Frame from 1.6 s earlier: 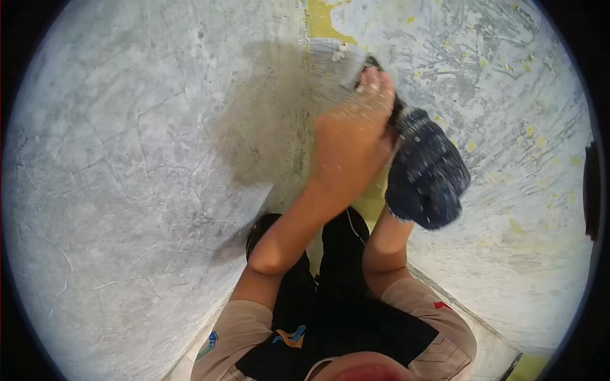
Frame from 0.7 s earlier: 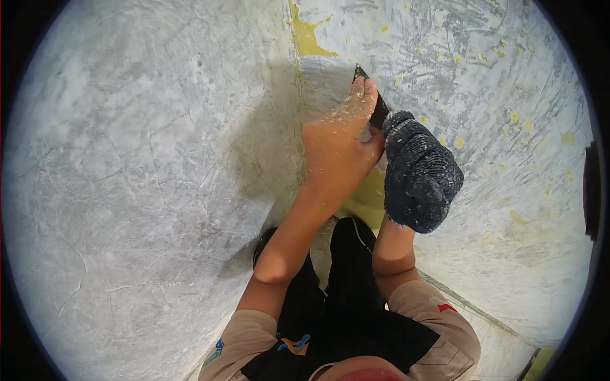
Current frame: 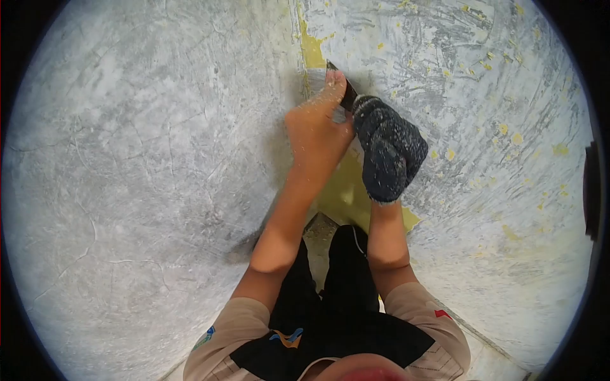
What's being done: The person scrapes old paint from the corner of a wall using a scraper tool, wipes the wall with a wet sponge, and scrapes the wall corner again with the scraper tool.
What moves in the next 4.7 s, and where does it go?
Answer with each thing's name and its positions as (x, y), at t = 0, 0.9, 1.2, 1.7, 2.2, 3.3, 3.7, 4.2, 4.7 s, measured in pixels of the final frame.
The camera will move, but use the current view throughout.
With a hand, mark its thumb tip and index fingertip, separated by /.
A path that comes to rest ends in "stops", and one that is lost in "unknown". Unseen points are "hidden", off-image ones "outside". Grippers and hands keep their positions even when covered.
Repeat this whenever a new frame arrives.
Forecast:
metal paint scraper with orange handle: (351, 99) (348, 100) (330, 94) (337, 95) (331, 97) (339, 98) (325, 99) (341, 110) (337, 119)
left hand: (348, 108)/(343, 77) (350, 107)/(342, 74) (340, 106)/(328, 76) (342, 106)/(332, 78) (335, 99)/(324, 71) (332, 107)/(332, 78) (318, 109)/(315, 77) (328, 113)/(324, 77) (328, 126)/(332, 97)

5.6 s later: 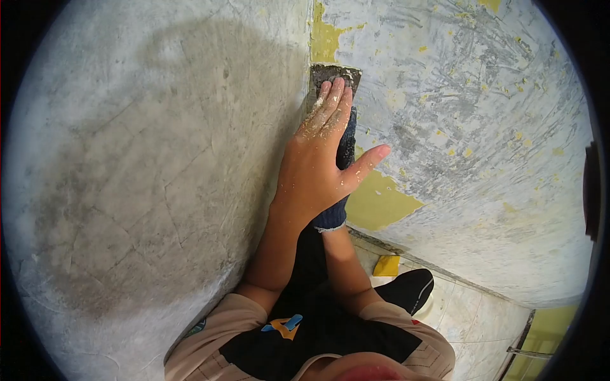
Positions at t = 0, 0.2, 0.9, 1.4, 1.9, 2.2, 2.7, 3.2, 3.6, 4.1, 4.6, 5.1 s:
metal paint scraper with orange handle: (337, 119) (334, 118) (334, 119) (336, 120) (342, 117) (344, 129) (437, 275) (395, 258) (396, 256) (397, 248) (421, 270) (435, 271)
yellow sponge: (386, 266) (386, 266) (386, 266) (386, 266) (386, 266) (386, 266) (387, 262) (388, 259) (389, 258) (421, 295) (418, 298) (431, 303)
left hand: (380, 148)/(350, 90) (381, 152)/(350, 91) (392, 167)/(350, 94) (383, 163)/(354, 98) (392, 169)/(357, 97) (401, 175)/(364, 92) (419, 287)/(428, 263) (387, 268)/(391, 260) (391, 261)/(391, 258) (394, 248)/(393, 246) (419, 272)/(416, 271) (435, 274)/(429, 275)
right hand: (315, 150)/(322, 129) (303, 148)/(311, 127) (305, 155)/(313, 132) (297, 148)/(306, 124) (304, 157)/(312, 132) (270, 154)/(283, 130) (423, 283)/(432, 274) (430, 301)/(429, 295) (383, 262)/(399, 262) (424, 297)/(428, 295) (422, 295)/(422, 295) (442, 298)/(440, 300)

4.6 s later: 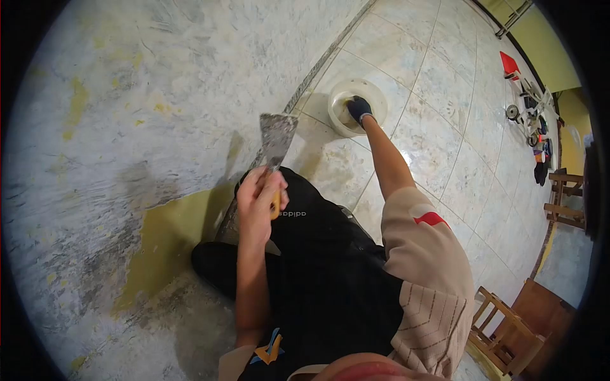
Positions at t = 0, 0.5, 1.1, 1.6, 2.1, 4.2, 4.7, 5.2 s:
metal paint scraper with orange handle: (274, 164) (294, 117) (311, 117) (301, 125) (305, 132) (279, 150) (280, 146) (275, 148)
yellow sponge: (351, 105) (359, 101) (322, 86) (309, 58) (326, 89) hidden hidden hidden
left hand: (274, 174)/(275, 171) (297, 122)/(298, 128) (314, 117)/(318, 129) (302, 131)/(308, 139) (301, 135)/(311, 139) (282, 153)/(282, 154) stops
right hand: (347, 101)/(349, 98) (357, 84)/(358, 88) (313, 88)/(325, 86) (301, 56)/(312, 59) (322, 55)/(318, 70) unknown

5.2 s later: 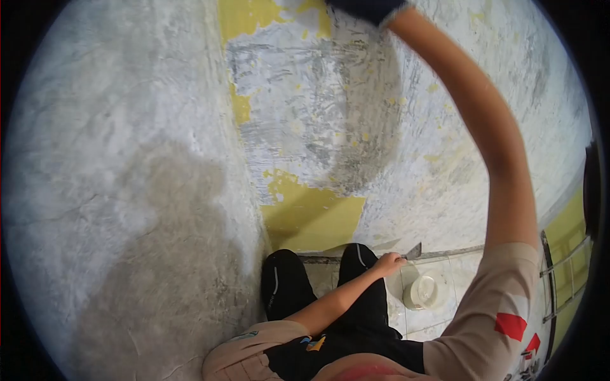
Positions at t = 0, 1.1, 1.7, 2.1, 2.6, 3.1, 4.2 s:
metal paint scraper with orange handle: (404, 256) (370, 249) (333, 210) (321, 152) (293, 159) (292, 158) (299, 154)
left hand: (406, 260)/(399, 263) (368, 250)/(373, 256) (331, 212)/(340, 214) (332, 175)/(299, 143) (339, 168)/(297, 136) (339, 165)/(292, 133) (346, 168)/(293, 131)
right hand: outside (404, 294)/(406, 294) (338, 229)/(334, 226) (322, 170)/(326, 136) (277, 185)/(279, 163) (292, 172)/(293, 151) (303, 163)/(300, 143)

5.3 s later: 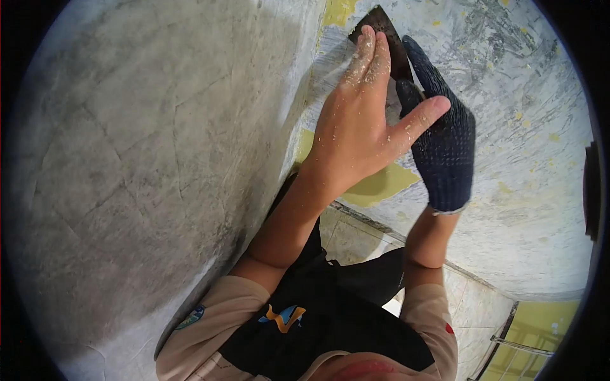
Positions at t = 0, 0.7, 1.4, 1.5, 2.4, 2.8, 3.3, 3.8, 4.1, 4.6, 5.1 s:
metal paint scraper with orange handle: (399, 74) (399, 54) (394, 61) (387, 57) (386, 56) (397, 55) (401, 60) (389, 64) (384, 60) (381, 60) (410, 60)
left hand: (439, 118)/(378, 41) (415, 73)/(373, 37) (396, 64)/(368, 80) (402, 70)/(369, 63) (414, 63)/(369, 73) (431, 78)/(357, 35) (434, 64)/(372, 73) (409, 65)/(380, 80) (410, 69)/(366, 58) (400, 61)/(357, 47) (420, 71)/(362, 41)
right hand: (413, 108)/(410, 84) (427, 122)/(426, 96) (408, 91)/(407, 71) (405, 81)/(408, 64) (416, 90)/(410, 67) (414, 78)/(410, 60) (418, 78)/(413, 64) (406, 81)/(403, 65) (404, 82)/(395, 62) (393, 77)/(388, 65) (414, 79)/(406, 67)

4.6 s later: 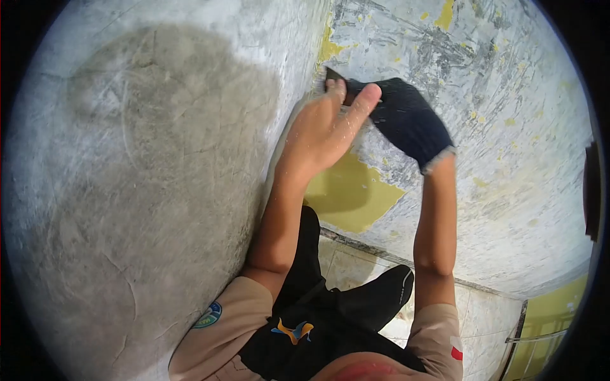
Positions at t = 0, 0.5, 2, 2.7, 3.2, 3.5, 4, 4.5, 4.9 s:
metal paint scraper with orange handle: (358, 93) (378, 90) (366, 91) (357, 87) (378, 80) (371, 81) (379, 79) (378, 83) (379, 84)
left hand: (369, 91)/(341, 86) (382, 94)/(345, 81) (392, 94)/(343, 79) (392, 93)/(341, 78) (412, 105)/(362, 76) (400, 100)/(360, 78) (406, 111)/(359, 77) (402, 122)/(354, 71) (406, 133)/(356, 72)
right hand: (368, 104)/(364, 96) (381, 102)/(376, 96) (376, 102)/(373, 94) (367, 100)/(365, 88) (383, 90)/(380, 82) (381, 93)/(377, 80) (393, 89)/(383, 76) (382, 94)/(373, 72) (390, 88)/(383, 77)

